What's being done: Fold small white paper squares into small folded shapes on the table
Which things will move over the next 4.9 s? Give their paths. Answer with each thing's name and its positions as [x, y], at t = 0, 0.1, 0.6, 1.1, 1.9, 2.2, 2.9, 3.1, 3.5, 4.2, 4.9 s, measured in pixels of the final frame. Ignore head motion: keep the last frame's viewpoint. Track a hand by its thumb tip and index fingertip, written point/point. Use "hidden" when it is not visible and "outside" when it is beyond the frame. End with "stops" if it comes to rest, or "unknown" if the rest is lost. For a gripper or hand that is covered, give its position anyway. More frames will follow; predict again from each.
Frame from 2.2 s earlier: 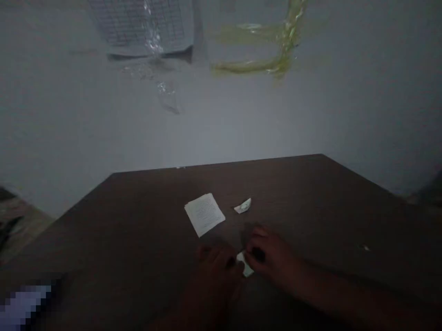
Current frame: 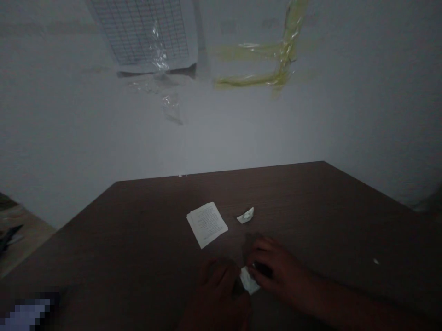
small folded white paper: [249, 279] [250, 280] [253, 278] [247, 279] [247, 279] [246, 279] [252, 275] [250, 270] [243, 263] [240, 257] [238, 258]
left hand: [250, 306]/[239, 304] [250, 307]/[239, 304] [246, 309]/[241, 308] [231, 270]/[242, 272] [236, 305]/[239, 283] [236, 300]/[237, 289] [250, 290]/[249, 274] [259, 302]/[249, 269] [258, 301]/[246, 266] [237, 265]/[243, 258] [230, 256]/[240, 249]
right hand: [249, 272]/[247, 273] [250, 266]/[249, 273] [255, 259]/[252, 263] [250, 275]/[241, 274] [261, 281]/[252, 275] [261, 284]/[252, 277] [258, 278]/[247, 275] [257, 277]/[247, 275] [255, 279]/[245, 275] [247, 268]/[238, 256] [246, 261]/[237, 252]

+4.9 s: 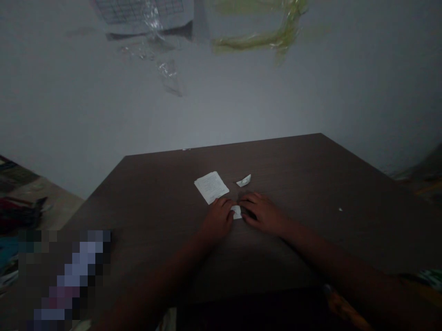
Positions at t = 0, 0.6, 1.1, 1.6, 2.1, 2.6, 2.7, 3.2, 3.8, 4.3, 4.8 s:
small folded white paper: [236, 212] [237, 218] [236, 212] [237, 213] [236, 212] [236, 214] [236, 216] [238, 215] [236, 215] [237, 211] [234, 203]
left hand: [229, 211]/[238, 207] [229, 213]/[236, 206] [231, 212]/[234, 209] [228, 217]/[233, 219] [226, 215]/[229, 217] [229, 216]/[226, 222] [230, 217]/[226, 221] [233, 219]/[238, 218] [231, 219]/[237, 216] [232, 213]/[237, 213] [229, 203]/[233, 203]
right hand: [242, 214]/[235, 209] [239, 214]/[234, 213] [238, 212]/[237, 212] [242, 218]/[238, 219] [240, 211]/[239, 215] [239, 214]/[242, 215] [239, 215]/[242, 215] [241, 215]/[240, 215] [238, 218]/[234, 218] [238, 212]/[237, 214] [234, 204]/[233, 203]

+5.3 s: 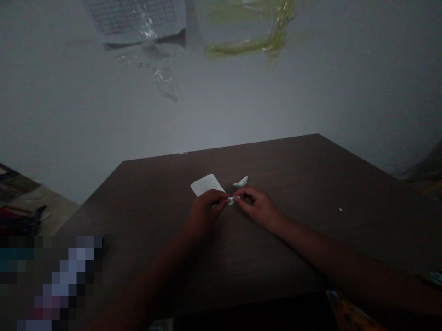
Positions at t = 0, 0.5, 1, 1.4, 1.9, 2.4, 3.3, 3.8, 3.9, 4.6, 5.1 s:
small folded white paper: [231, 200] [234, 212] [235, 215] [233, 217] [232, 216] [233, 218] [232, 214] [231, 214] [233, 209] [239, 214] [239, 213]
left hand: [226, 200]/[229, 201] [230, 211]/[234, 213] [232, 214]/[233, 217] [228, 213]/[229, 219] [227, 211]/[224, 222] [227, 220]/[230, 222] [226, 216]/[230, 217] [217, 212]/[219, 216] [211, 208]/[212, 213] [234, 216]/[235, 223] [233, 215]/[234, 226]
right hand: [232, 200]/[231, 200] [232, 212]/[233, 215] [232, 215]/[236, 219] [233, 213]/[236, 219] [233, 211]/[236, 218] [233, 217]/[238, 223] [235, 212]/[237, 221] [237, 211]/[237, 220] [239, 207]/[237, 216] [242, 211]/[236, 215] [245, 211]/[244, 218]

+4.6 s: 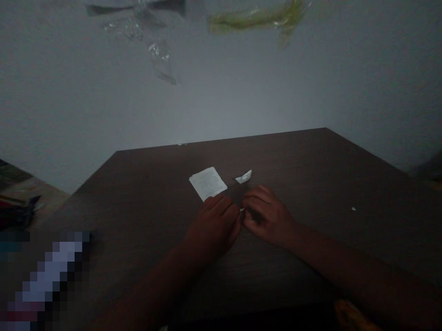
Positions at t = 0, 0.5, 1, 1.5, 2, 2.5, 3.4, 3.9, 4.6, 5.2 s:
small folded white paper: [242, 211] [242, 209] [239, 207] [240, 210] [235, 203] [230, 215] [236, 216] [239, 216] [237, 219] [235, 220]
left hand: [237, 212]/[237, 220] [235, 212]/[236, 224] [230, 209]/[231, 220] [232, 213]/[235, 227] [226, 205]/[227, 217] [226, 210]/[221, 221] [232, 223]/[235, 221] [234, 217]/[236, 219] [232, 216]/[232, 222] [226, 218]/[232, 219]
right hand: [245, 208]/[239, 212] [248, 208]/[247, 215] [245, 208]/[239, 208] [243, 210]/[240, 218] [251, 196]/[251, 201] [239, 213]/[233, 217] [242, 231]/[234, 229] [240, 219]/[239, 221] stops

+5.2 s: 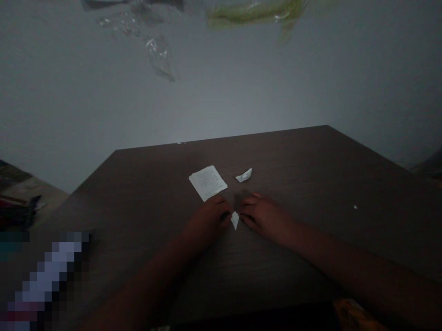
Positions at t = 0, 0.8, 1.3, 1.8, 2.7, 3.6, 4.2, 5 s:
small folded white paper: [235, 220] [236, 219] [236, 220] [235, 218] [236, 217] [236, 217] [233, 210] [238, 207]
left hand: [226, 218]/[232, 219] [235, 231]/[236, 223] [230, 227]/[232, 228] [234, 228]/[233, 224] [234, 227]/[233, 223] [226, 225]/[232, 219] [229, 219]/[235, 215] [234, 210]/[241, 203]
right hand: [240, 216]/[238, 220] [238, 220]/[237, 219] [237, 233]/[239, 218] [238, 218]/[238, 218] [241, 209]/[240, 211] [244, 213]/[239, 215] [234, 216]/[230, 210] [233, 211]/[237, 203]

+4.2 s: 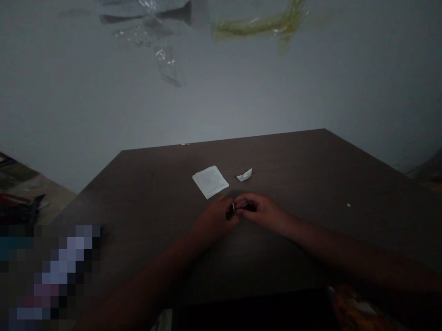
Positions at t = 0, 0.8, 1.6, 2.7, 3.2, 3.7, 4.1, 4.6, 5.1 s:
left hand: [231, 216]/[236, 212] [235, 207]/[242, 201] [238, 211]/[245, 203] [235, 209]/[238, 204] [234, 209]/[238, 205] [232, 209]/[237, 205] [230, 212]/[236, 208] [229, 214]/[240, 215] [228, 214]/[238, 217]
right hand: [235, 213]/[231, 207] [234, 208]/[238, 201] [235, 206]/[241, 200] [239, 208]/[236, 205] [237, 207]/[241, 207] [237, 207]/[238, 208] [238, 209]/[235, 211] [241, 211]/[237, 215] [243, 214]/[236, 220]

